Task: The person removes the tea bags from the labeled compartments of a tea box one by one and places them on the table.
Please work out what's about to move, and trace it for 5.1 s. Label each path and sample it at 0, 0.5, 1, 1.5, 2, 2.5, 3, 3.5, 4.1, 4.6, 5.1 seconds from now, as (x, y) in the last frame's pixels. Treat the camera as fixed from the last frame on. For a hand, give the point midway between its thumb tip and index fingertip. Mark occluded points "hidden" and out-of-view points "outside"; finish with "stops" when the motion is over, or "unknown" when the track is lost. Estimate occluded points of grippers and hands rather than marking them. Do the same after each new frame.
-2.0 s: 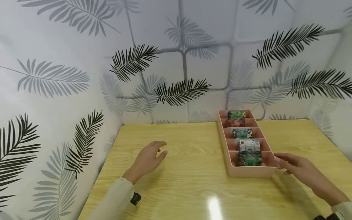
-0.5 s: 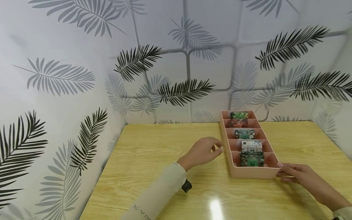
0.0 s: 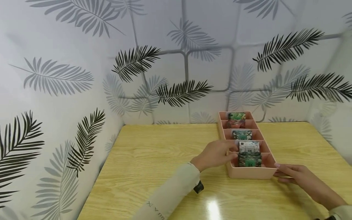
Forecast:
dark green tea bag: (250, 161) (251, 162) (251, 162) (252, 162) (248, 159) (239, 146) (222, 145) (205, 142) (191, 138) (177, 135) (167, 135)
left hand: (234, 150) (238, 155) (239, 157) (239, 157) (237, 148) (228, 138) (212, 134) (197, 132) (184, 128) (172, 126) (163, 126)

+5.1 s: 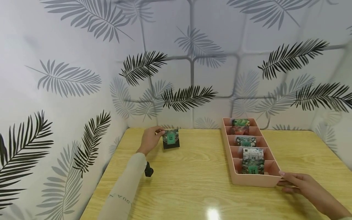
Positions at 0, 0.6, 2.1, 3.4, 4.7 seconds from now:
dark green tea bag: (171, 139) (159, 140) (145, 144) stops
left hand: (167, 130) (157, 131) (145, 136) (171, 131) (213, 144)

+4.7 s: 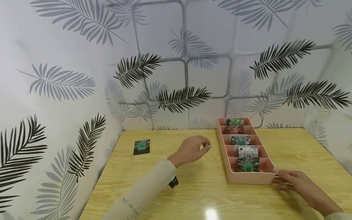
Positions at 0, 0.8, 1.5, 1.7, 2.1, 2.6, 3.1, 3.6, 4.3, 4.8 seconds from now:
dark green tea bag: (248, 166) (248, 166) (249, 166) (249, 166) (249, 167) (251, 168) (252, 168) (248, 163) (231, 148) (219, 148)
left hand: (209, 144) (232, 155) (237, 159) (237, 159) (237, 160) (240, 161) (241, 161) (236, 151) (218, 139) (209, 137)

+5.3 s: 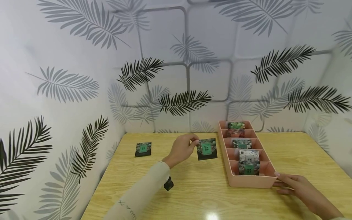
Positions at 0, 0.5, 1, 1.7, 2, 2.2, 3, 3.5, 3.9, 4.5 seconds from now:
dark green tea bag: (207, 149) (196, 148) (189, 146) (180, 144) (176, 144) (173, 144) (165, 145) (162, 145) stops
left hand: (198, 139) (188, 138) (181, 137) (174, 136) (171, 136) (168, 136) (161, 137) stops

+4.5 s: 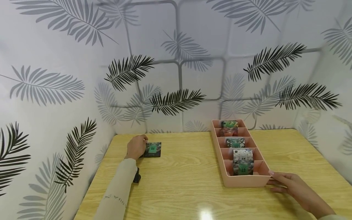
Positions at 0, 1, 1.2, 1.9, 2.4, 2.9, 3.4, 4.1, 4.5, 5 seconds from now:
left hand: (151, 138) (166, 134) (170, 135) (189, 138) (203, 145) (214, 148) (226, 155) (233, 161) (235, 165) (235, 164)

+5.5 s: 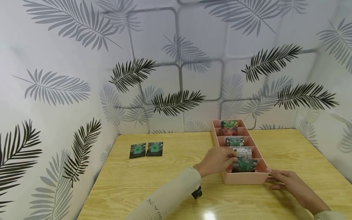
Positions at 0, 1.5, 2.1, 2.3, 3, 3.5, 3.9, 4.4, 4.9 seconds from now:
dark green tea bag: (244, 166) (221, 150) (211, 146) (207, 145) (194, 144) (184, 144) (178, 144) (175, 146) (174, 147)
left hand: (233, 155) (213, 139) (203, 136) (199, 136) (188, 135) (179, 135) (173, 136) (170, 137) (171, 138)

